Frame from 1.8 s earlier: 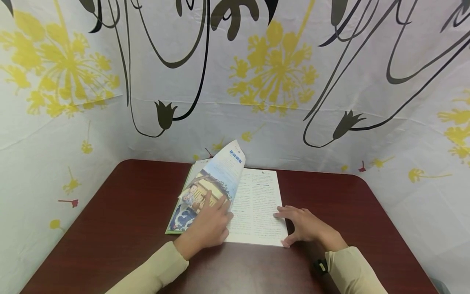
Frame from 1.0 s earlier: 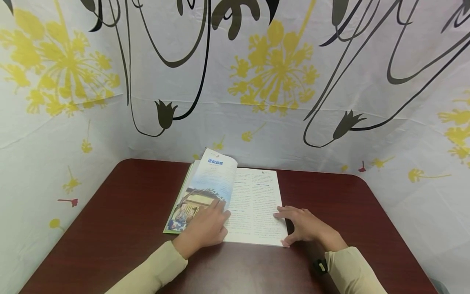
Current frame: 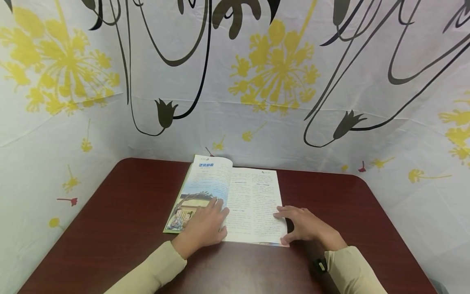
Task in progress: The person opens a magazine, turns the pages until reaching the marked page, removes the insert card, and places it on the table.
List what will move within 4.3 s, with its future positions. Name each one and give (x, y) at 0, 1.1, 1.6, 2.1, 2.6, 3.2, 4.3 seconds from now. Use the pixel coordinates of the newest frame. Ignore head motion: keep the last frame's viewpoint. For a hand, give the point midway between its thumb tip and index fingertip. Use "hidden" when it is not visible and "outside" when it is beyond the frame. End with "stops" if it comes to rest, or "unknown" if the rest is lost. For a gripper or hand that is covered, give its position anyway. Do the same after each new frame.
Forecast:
left hand: (228, 219) (238, 230) (238, 223) (243, 217) (241, 218) (232, 224) (229, 221)
right hand: (283, 229) (280, 219) (287, 218) (286, 221) (283, 230) stops

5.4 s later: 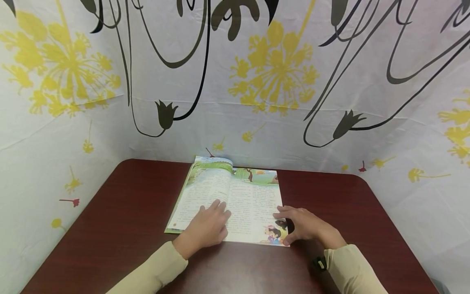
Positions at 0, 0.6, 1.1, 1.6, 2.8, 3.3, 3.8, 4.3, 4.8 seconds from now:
left hand: (229, 220) (240, 231) (239, 232) (238, 230) (240, 224) (244, 218) (241, 219) (235, 221) (230, 220)

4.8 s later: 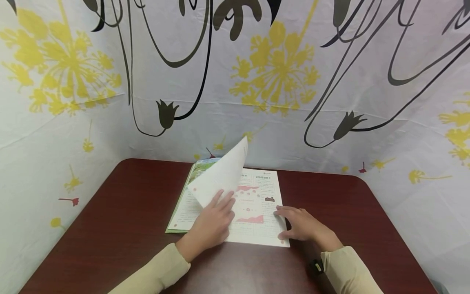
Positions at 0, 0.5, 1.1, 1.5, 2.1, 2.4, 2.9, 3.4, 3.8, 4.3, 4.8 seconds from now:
pink and white insert card: (250, 204) (250, 204) (250, 204) (250, 204) (252, 201) (252, 201) (251, 201) (252, 205) (256, 205) (275, 205) (307, 210)
right hand: (282, 225) (280, 223) (269, 203) (262, 203) (259, 204) (259, 202) (264, 193) (266, 191) (271, 188) (288, 187) (318, 191)

